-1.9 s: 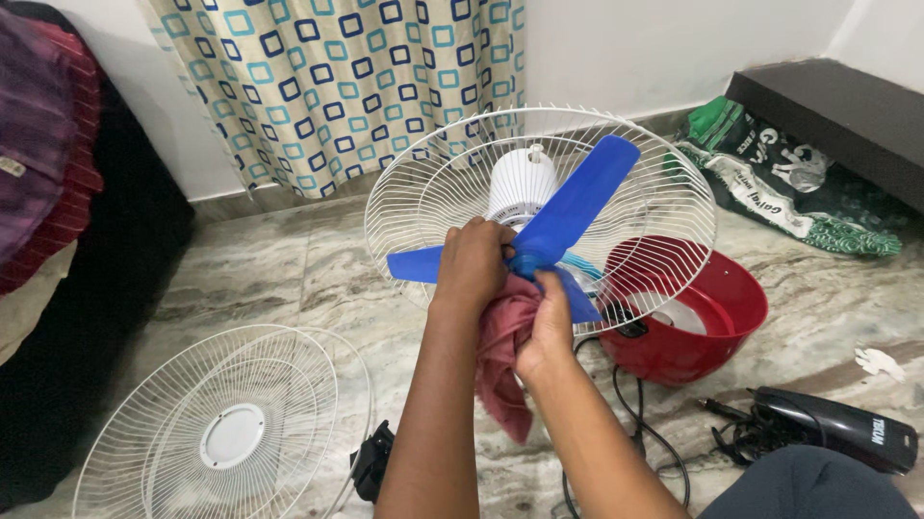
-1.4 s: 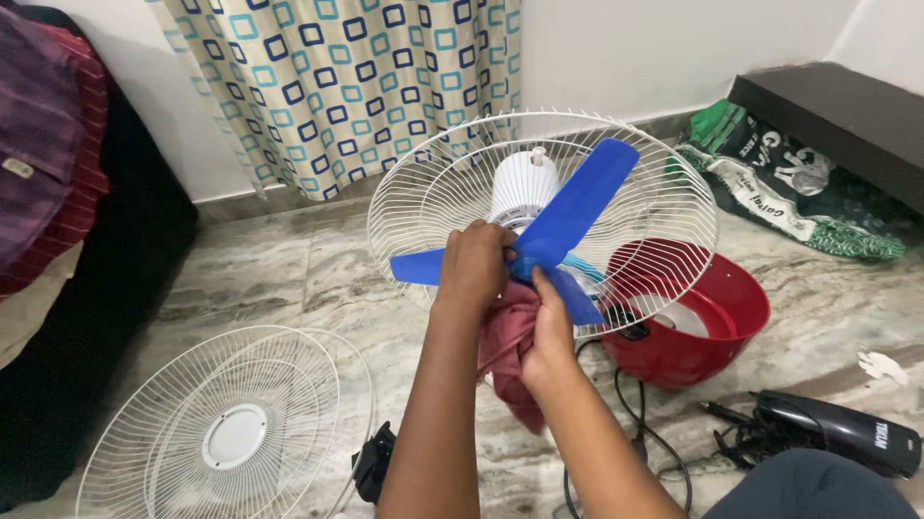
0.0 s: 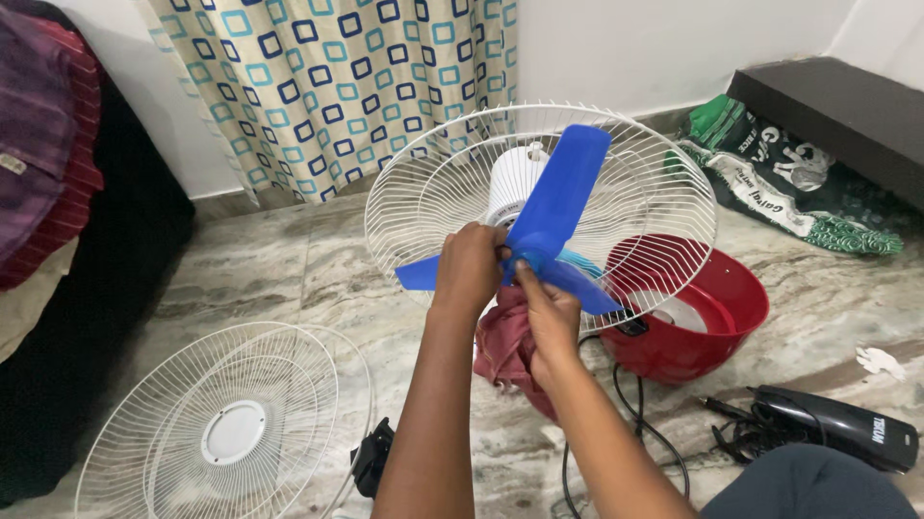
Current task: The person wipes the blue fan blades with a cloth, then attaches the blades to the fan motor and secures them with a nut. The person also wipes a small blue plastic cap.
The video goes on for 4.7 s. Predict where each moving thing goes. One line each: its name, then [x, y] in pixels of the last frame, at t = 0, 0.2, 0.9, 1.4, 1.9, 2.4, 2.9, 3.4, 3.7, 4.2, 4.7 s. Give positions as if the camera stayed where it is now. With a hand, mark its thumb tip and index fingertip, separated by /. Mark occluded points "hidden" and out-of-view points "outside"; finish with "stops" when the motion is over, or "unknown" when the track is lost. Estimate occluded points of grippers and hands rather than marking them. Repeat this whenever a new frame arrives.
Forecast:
pinkish-red cloth: [507, 346] [503, 373] [532, 270] [538, 309] [518, 327] [517, 358] [535, 403] [557, 467] [583, 506] [613, 474] [608, 510]
blue three-blade fan propeller: [528, 257] [520, 256] [521, 254] [518, 262] [506, 262] [526, 277] [544, 332] [560, 329] [582, 361] [588, 396] [598, 416]
white table fan with rear grille: [523, 211] [523, 211] [523, 211] [523, 211] [523, 211] [509, 215] [521, 260] [546, 308] outside stops
left hand: [500, 251]/[504, 248] [501, 251]/[501, 232] [462, 271]/[472, 257] [469, 274]/[473, 262] [467, 330]/[456, 298] [488, 351]/[468, 313] [510, 415]/[477, 386] [549, 474]/[523, 458] [556, 425]/[515, 413] [536, 441]/[548, 408] [558, 447]/[562, 426]
right hand: [524, 270]/[513, 279] [526, 319]/[516, 310] [520, 290]/[518, 263] [534, 311]/[529, 300] [533, 354]/[517, 338] [506, 371]/[518, 341] [529, 414]/[533, 385] [555, 471]/[545, 448] [577, 494]/[592, 420] [633, 462]/[647, 408] [605, 504]/[611, 492]

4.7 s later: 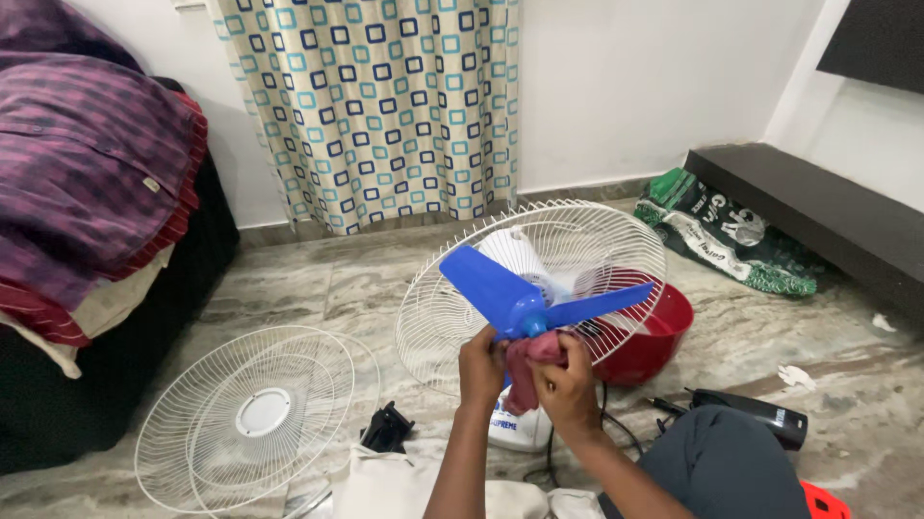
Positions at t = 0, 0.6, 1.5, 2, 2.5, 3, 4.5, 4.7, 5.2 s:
pinkish-red cloth: [528, 365] [531, 331] [536, 316] [548, 317] [552, 300] [555, 291] [463, 400] stops
blue three-blade fan propeller: [530, 319] [523, 299] [523, 290] [528, 295] [524, 289] [525, 293] [521, 285] stops
left hand: [503, 342]/[507, 327] [497, 317]/[502, 304] [508, 319]/[505, 323] [521, 319]/[514, 315] [516, 310]/[514, 310] [516, 315]/[514, 317] [408, 349]/[400, 345] [385, 366]/[356, 343] [384, 387]/[384, 384]
right hand: [527, 363]/[530, 352] [537, 336]/[531, 314] [544, 311]/[550, 286] [553, 298]/[572, 303] [564, 262]/[577, 265] [562, 276]/[571, 266] [456, 400]/[446, 378] [456, 412]/[447, 388] [456, 418]/[448, 399]

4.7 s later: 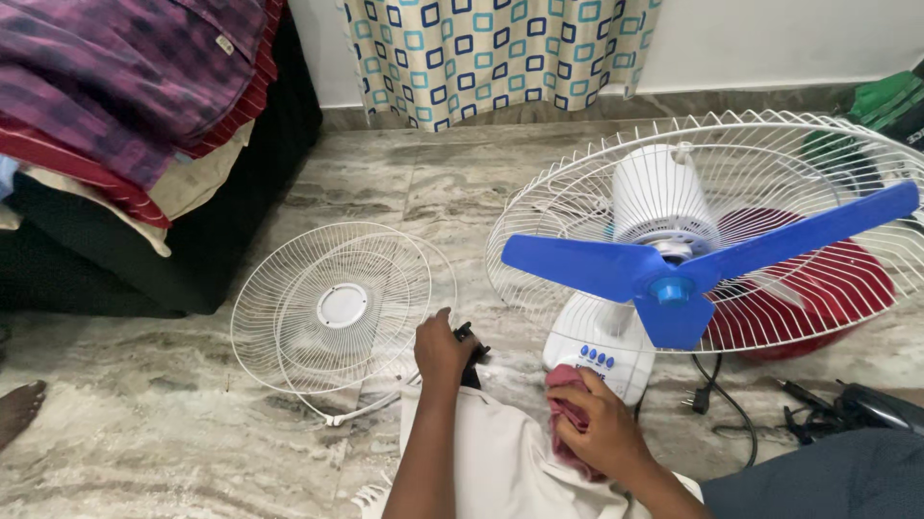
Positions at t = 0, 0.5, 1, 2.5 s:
round white front fan grille: [342, 306] [342, 306] [340, 307] [367, 309]
small black crumpled item: [471, 355] [475, 377] [405, 407] [405, 407]
left hand: [478, 340]/[450, 310] [472, 354]/[471, 351] [378, 426]/[375, 417] [377, 369]/[369, 381]
right hand: [559, 423]/[551, 392] [556, 427]/[550, 402] [549, 425]/[541, 399] [548, 435]/[539, 411]

